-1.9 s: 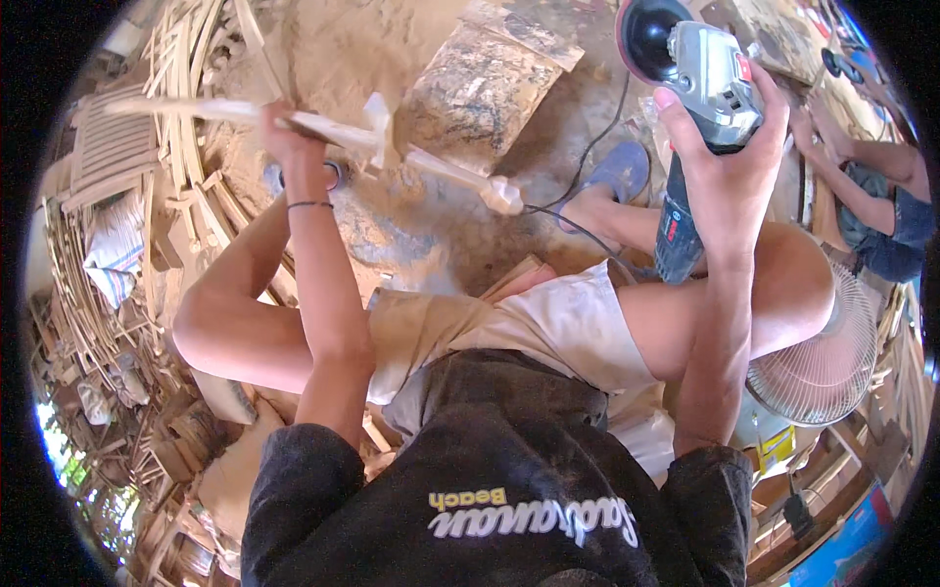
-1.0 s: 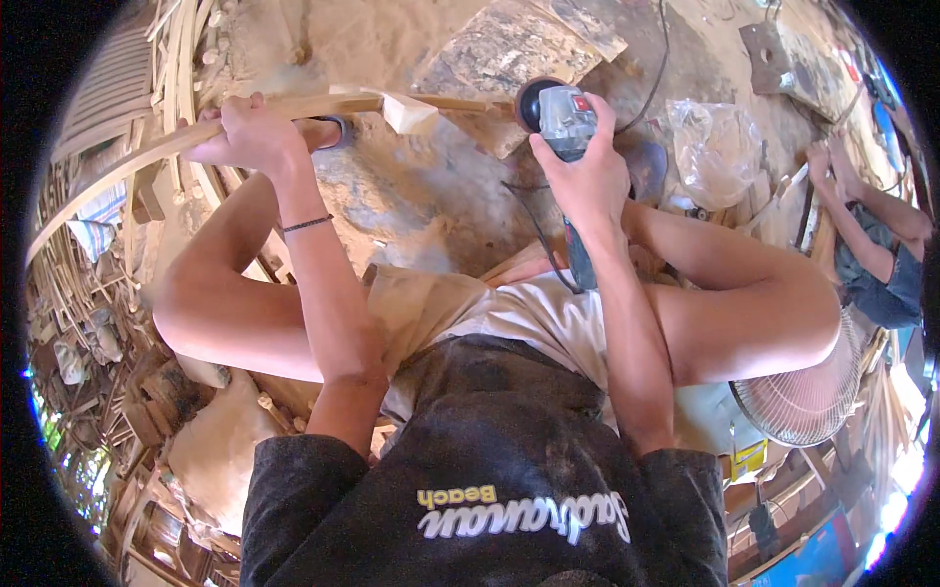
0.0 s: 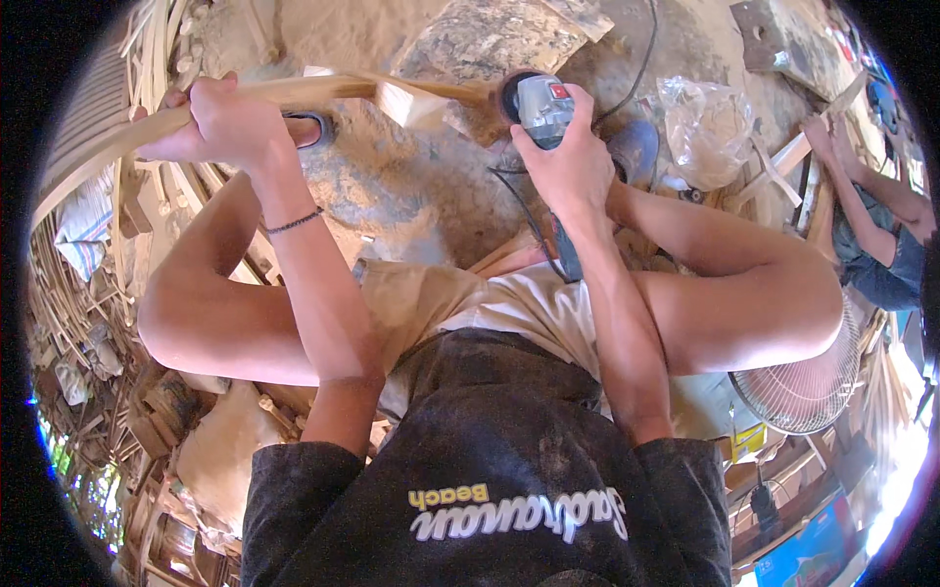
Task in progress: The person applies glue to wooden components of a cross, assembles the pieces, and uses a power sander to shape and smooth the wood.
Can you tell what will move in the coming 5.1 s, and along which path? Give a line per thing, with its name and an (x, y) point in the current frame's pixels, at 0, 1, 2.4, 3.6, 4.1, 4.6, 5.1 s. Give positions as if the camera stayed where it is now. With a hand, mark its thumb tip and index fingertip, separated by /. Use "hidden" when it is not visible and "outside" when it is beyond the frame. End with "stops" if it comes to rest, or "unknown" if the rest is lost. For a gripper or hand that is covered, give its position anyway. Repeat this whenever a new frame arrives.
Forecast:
wooden sword with crossguard: (272, 92) (275, 87) (268, 95) (294, 78) (308, 95) (291, 98) (260, 122)
angle grinder with sanding disc: (549, 144) (548, 141) (545, 132) (548, 137) (559, 132) (592, 121) (643, 144)
left hand: (205, 90)/(152, 115) (189, 102)/(180, 112) (236, 90)/(237, 87) (244, 77)/(243, 77) (245, 95)/(229, 99) (431, 95)/(442, 62) (387, 127)/(399, 92)
right hand: (521, 130)/(572, 94) (516, 126)/(569, 90) (513, 115)/(566, 85) (516, 122)/(566, 91) (528, 114)/(583, 89) (565, 96)/(622, 87) (591, 149)/(666, 44)

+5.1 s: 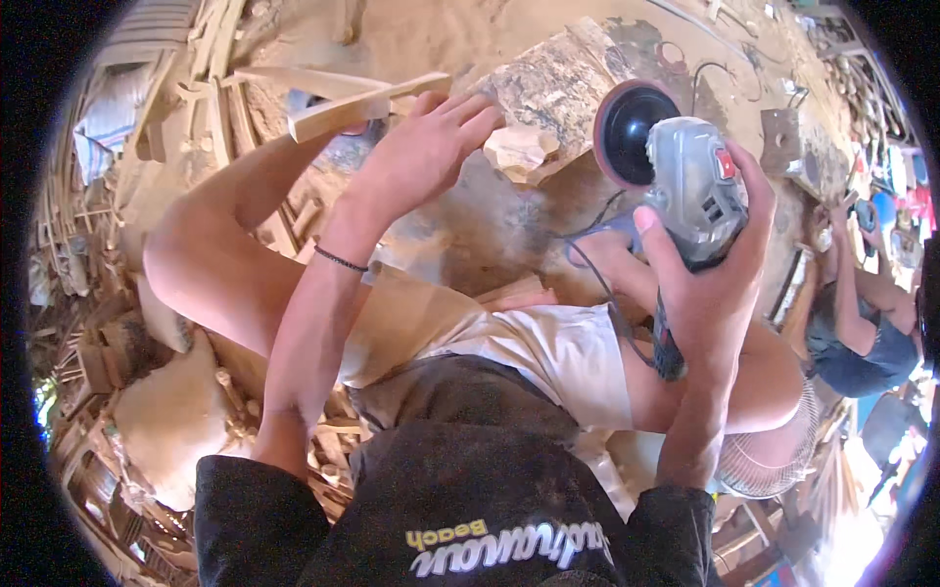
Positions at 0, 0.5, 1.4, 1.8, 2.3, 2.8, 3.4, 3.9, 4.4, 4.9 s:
wooden sword with crossguard: (350, 88) (364, 90) (356, 81) (361, 83) (357, 85) (358, 82) (364, 81) (361, 83) (355, 88) (299, 107)
angle grinder with sanding disc: (687, 220) (659, 246) (635, 284) (635, 283) (636, 287) (613, 289) (630, 282) (642, 280) (643, 269) (681, 275)
left hand: (462, 141)/(484, 114) (478, 149)/(509, 127) (442, 130)/(484, 100) (446, 133)/(490, 104) (453, 140)/(492, 113) (460, 131)/(481, 106) (472, 135)/(482, 108) (474, 138)/(477, 109) (474, 152)/(474, 114) (455, 210)/(436, 154)
right hand: (649, 214)/(723, 151) (620, 256)/(696, 141) (587, 282)/(696, 224) (583, 281)/(691, 226) (583, 279)/(700, 231) (569, 292)/(676, 237) (582, 280)/(686, 225) (603, 277)/(692, 227) (606, 272)/(669, 214) (673, 258)/(703, 221)

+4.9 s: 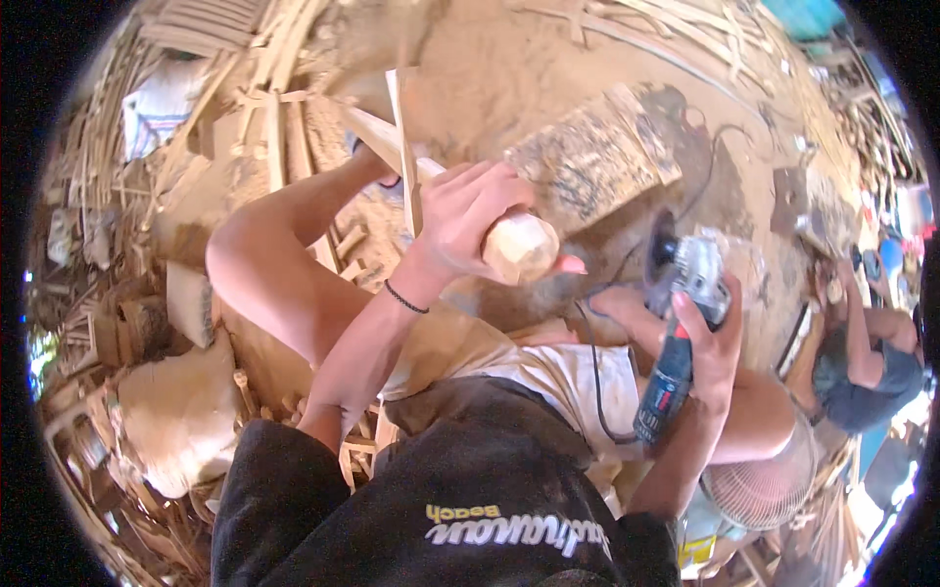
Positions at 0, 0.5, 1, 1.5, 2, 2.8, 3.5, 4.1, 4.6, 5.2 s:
wooden sword with crossguard: (394, 147) (306, 54) (530, 145) (574, 155) (594, 179) (561, 208) (579, 188) (582, 187) (571, 189) (571, 190)
angle grinder with sanding disc: (684, 311) (756, 302) (727, 220) (710, 222) (594, 248) (600, 238) (556, 236) (571, 232) (569, 243) (665, 186)
left hand: (508, 248)/(500, 202) (66, 390)/(67, 316) (436, 257)/(437, 253) (479, 289)/(470, 278) (501, 281)/(488, 280) (488, 284)/(478, 280) (488, 284)/(478, 282) (484, 283)/(475, 281) (482, 279)/(473, 281) (480, 274)/(473, 273)
right hand: (677, 295)/(705, 266) (773, 275)/(781, 250) (713, 200)/(743, 168) (690, 200)/(737, 171) (587, 258)/(600, 209) (585, 245)/(602, 198) (547, 246)/(560, 195) (557, 240)/(572, 192) (563, 250)/(581, 207) (638, 176)/(671, 156)

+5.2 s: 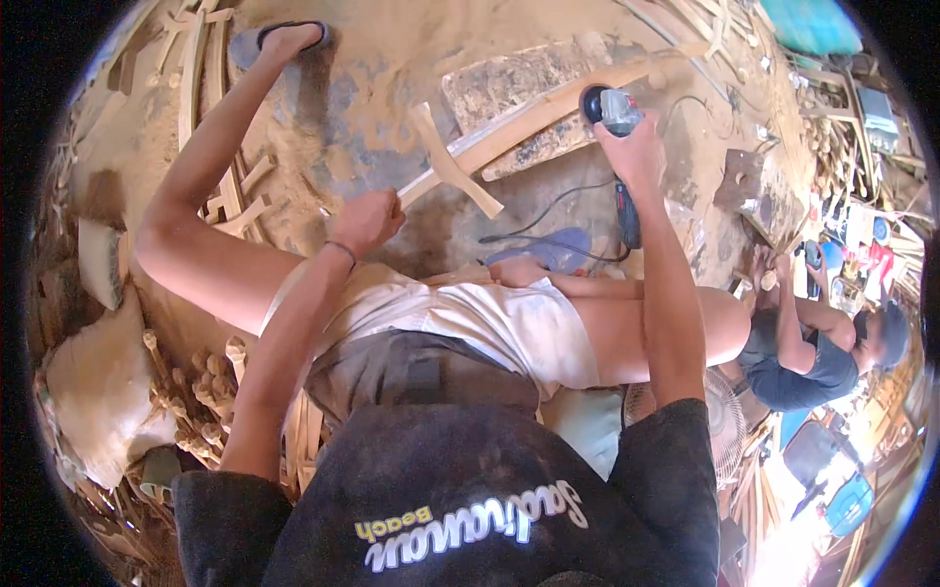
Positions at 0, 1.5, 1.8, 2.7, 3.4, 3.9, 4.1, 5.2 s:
wooden sword with crossguard: (511, 129) (496, 133) (505, 130) (481, 142) (480, 131) (443, 133) (444, 137) (433, 142)
angle grinder with sanding disc: (621, 142) (574, 151) (628, 142) (578, 132) (653, 119) (527, 157) (611, 142) (613, 140)
left hand: (396, 213)/(388, 212) (391, 214)/(382, 211) (394, 214)/(384, 209) (400, 194)/(378, 213) (399, 188)/(376, 203) (360, 189)/(340, 208) (363, 190)/(341, 207) (326, 205)/(308, 216)
right hand: (594, 127)/(634, 114) (554, 152)/(598, 134) (609, 126)/(655, 126) (557, 129)/(601, 116) (638, 95)/(684, 102) (512, 165)/(555, 138) (590, 132)/(636, 128) (595, 130)/(637, 129)

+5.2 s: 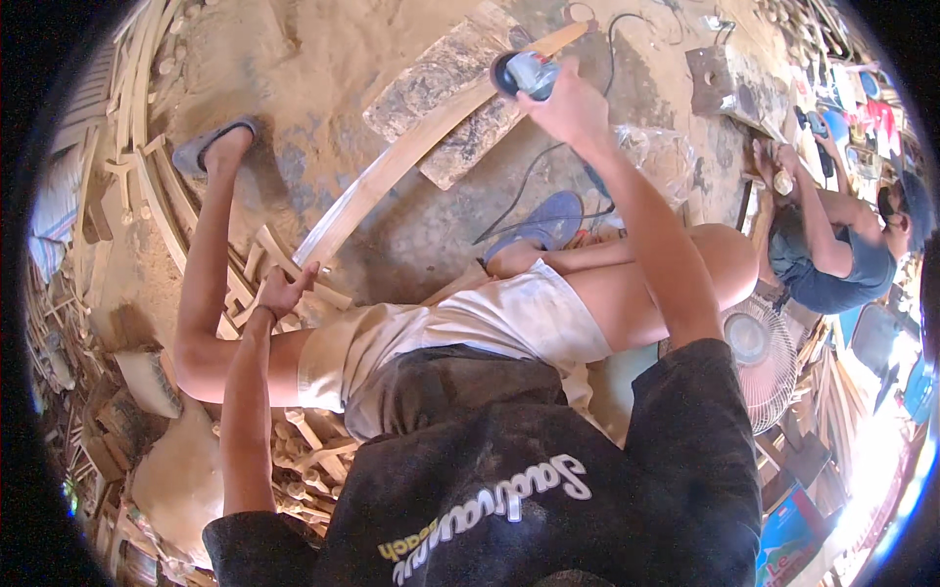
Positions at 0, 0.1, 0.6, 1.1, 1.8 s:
wooden sword with crossguard: (389, 169) (383, 171) (383, 172) (385, 166) (404, 125)
angle grinder with sanding disc: (546, 98) (554, 89) (608, 76) (545, 83) (619, 62)
left hand: (317, 266)/(308, 279) (315, 269)/(307, 279) (314, 266)/(304, 275) (309, 268)/(303, 282) (341, 225)/(328, 206)
right hand: (523, 96)/(567, 76) (531, 86)/(575, 67) (578, 57)/(624, 52) (532, 75)/(573, 60) (600, 39)/(635, 34)

